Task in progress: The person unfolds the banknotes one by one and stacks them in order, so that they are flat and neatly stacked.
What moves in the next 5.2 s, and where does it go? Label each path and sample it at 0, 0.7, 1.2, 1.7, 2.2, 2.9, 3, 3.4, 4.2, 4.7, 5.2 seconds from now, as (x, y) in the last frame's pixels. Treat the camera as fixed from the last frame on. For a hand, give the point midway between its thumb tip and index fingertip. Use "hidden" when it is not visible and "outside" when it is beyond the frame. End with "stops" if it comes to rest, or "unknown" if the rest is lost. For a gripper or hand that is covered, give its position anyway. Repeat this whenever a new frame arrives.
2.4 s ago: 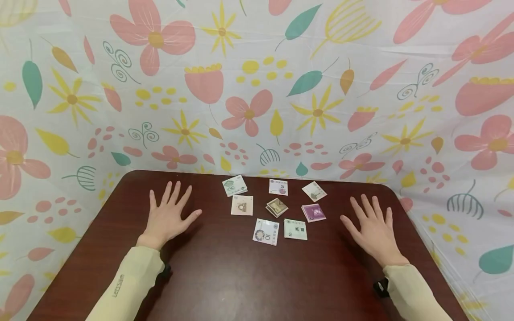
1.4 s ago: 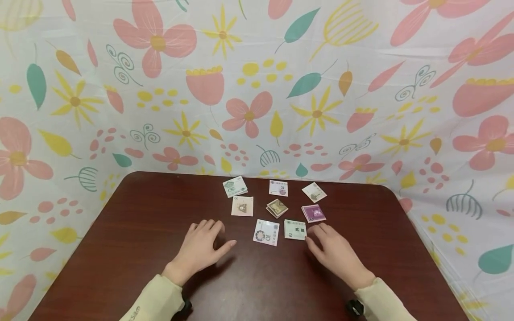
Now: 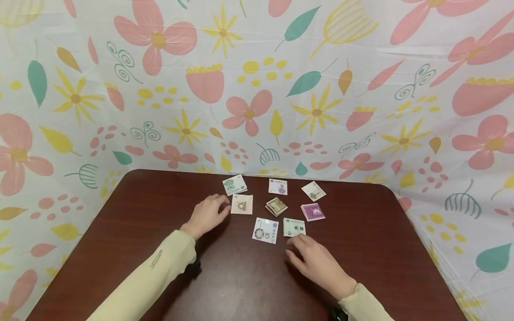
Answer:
green 50 banknote: (234, 185) (234, 185) (236, 185) (235, 185) (234, 185) (229, 182) (229, 181) (234, 181) (260, 209) (270, 216) (270, 220)
left hand: (237, 207) (235, 187) (236, 184) (235, 186) (234, 184) (230, 180) (229, 181) (233, 183) (256, 211) (266, 219) (270, 229)
right hand: (297, 249) (296, 251) (297, 250) (299, 248) (301, 246) (303, 245) (302, 246) (299, 244) (290, 234) (286, 233) (292, 231)

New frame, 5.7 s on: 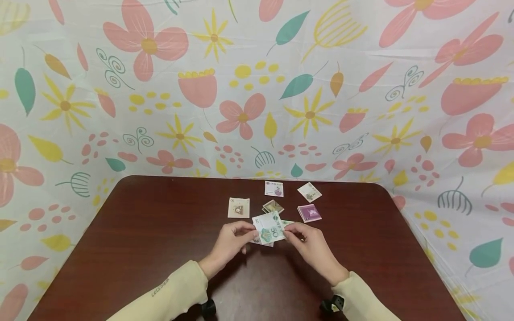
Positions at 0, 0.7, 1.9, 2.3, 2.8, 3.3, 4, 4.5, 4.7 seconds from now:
green 50 banknote: (269, 227) (271, 236) (271, 239) (269, 238) (269, 238) (270, 238) (269, 242) (265, 259) (266, 262)
left hand: (266, 232) (273, 225) (269, 234) (266, 232) (264, 232) (260, 230) (251, 241) (248, 255) (248, 254)
right hand: (292, 233) (292, 238) (291, 236) (292, 235) (298, 233) (305, 234) (306, 240) (298, 257) (298, 259)

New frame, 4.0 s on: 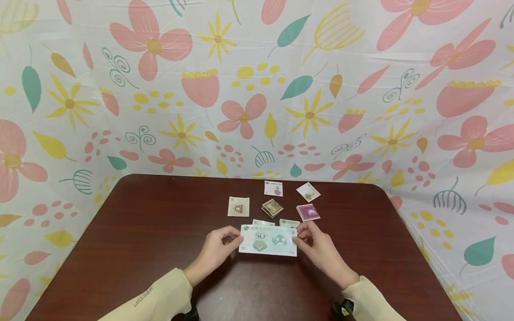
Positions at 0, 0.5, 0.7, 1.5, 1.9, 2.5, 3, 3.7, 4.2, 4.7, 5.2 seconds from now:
green 50 banknote: (268, 240) (265, 256) (266, 258) (265, 259) (265, 259) (262, 262) stops
left hand: (251, 239) (248, 252) (248, 251) (249, 260) (249, 259) (242, 247) (238, 216) (240, 212) (240, 209) (238, 207) (236, 207)
right hand: (305, 237) (297, 255) (297, 256) (295, 259) stops

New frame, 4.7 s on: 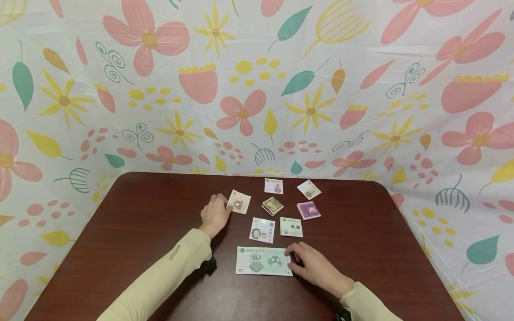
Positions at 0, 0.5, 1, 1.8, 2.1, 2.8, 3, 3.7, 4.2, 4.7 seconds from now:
beige 20 banknote: (239, 202) (238, 202) (235, 204) (241, 208) (248, 216) (268, 248) (269, 251) (270, 252) (267, 254) (267, 256)
left hand: (238, 205) (236, 205) (236, 207) (240, 213) (246, 219) (264, 245) (266, 248) (267, 247) (271, 237) (272, 238)
right hand: (296, 260) (296, 260) (296, 260) (296, 261) (294, 256) (287, 239) (287, 240) (286, 242) (284, 245) (283, 247)

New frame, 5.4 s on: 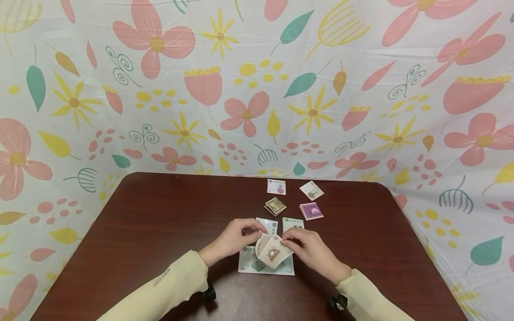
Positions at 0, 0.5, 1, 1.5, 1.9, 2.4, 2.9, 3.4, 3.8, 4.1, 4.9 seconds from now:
beige 20 banknote: (273, 251) (276, 247) (279, 246) (278, 239) (274, 237) (271, 238) (269, 245) (268, 256) stops
left hand: (271, 234) (266, 235) (262, 239) (258, 241) (258, 242) (254, 234) (252, 241) (254, 255) stops
right hand: (290, 243) (297, 240) (302, 236) (307, 230) (307, 230) (305, 234) (300, 245) (298, 257) stops

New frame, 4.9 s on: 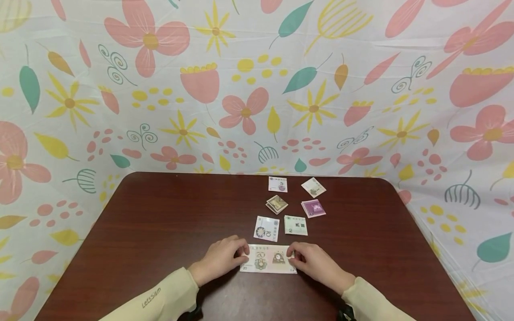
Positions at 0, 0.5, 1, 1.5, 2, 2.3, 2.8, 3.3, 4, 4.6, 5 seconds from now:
pale blue 10 banknote: (267, 228) (267, 228) (267, 228) (267, 228) (267, 228) (267, 228) (265, 227) (263, 228) (259, 226) (255, 225) (252, 227)
left hand: (255, 257) (257, 257) (257, 258) (254, 254) (266, 225) (273, 222) (271, 223) (267, 224) (258, 222) (255, 222) (253, 222)

